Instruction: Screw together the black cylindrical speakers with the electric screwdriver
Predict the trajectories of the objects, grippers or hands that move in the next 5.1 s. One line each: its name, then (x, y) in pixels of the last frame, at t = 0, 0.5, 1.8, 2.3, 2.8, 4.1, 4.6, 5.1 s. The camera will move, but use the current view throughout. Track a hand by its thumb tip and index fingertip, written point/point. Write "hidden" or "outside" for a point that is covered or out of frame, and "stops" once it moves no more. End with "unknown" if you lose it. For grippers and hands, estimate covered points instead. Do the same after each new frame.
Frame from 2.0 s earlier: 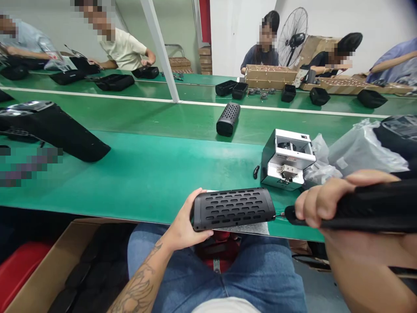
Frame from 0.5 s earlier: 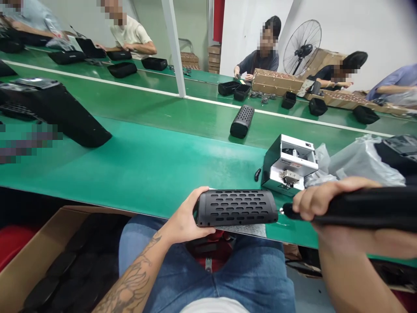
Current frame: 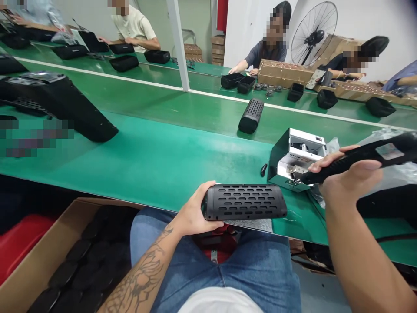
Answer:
black electric screwdriver: (362, 159) (331, 221) (326, 201) (347, 161) (281, 226) (309, 207) (358, 161) (356, 233)
black cylindrical speaker: (245, 202) (241, 202) (243, 202) (246, 201) (240, 203) (239, 203) (252, 215) (238, 200)
left hand: (220, 223)/(214, 183) (221, 225)/(214, 183) (223, 226)/(215, 183) (223, 225)/(215, 184) (226, 226)/(216, 183) (234, 239)/(208, 205) (262, 250)/(283, 235) (257, 220)/(251, 185)
right hand: (379, 156)/(340, 152) outside/(310, 196) (398, 239)/(301, 178) (358, 156)/(334, 152) (337, 273)/(267, 193) unknown

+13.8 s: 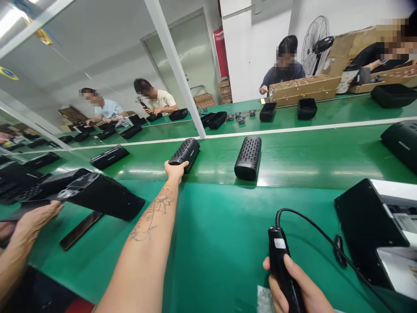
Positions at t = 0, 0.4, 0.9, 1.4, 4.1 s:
black cylindrical speaker: (184, 155) (205, 184) outside outside outside
left hand: (188, 162)/(170, 159) (200, 211)/(184, 193) outside/(254, 298) outside/(269, 309) outside

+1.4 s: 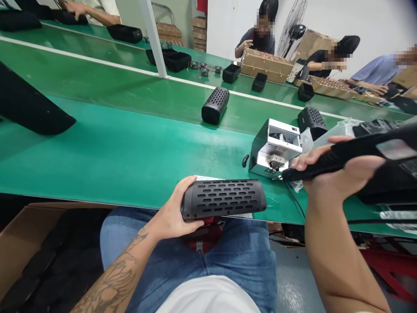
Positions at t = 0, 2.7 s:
black electric screwdriver: (345, 156) (275, 229)
right hand: (386, 154)/(331, 144) (289, 249)/(270, 213)

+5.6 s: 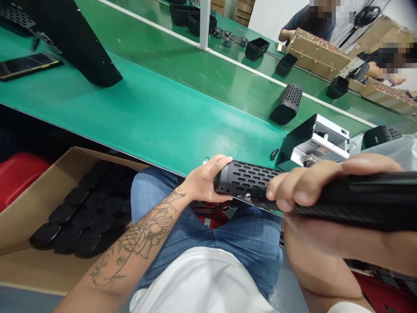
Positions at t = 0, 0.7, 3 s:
black electric screwdriver: (352, 199) (278, 165) (385, 214)
left hand: (230, 198)/(232, 159) (233, 200)/(234, 161) (267, 198)/(268, 167)

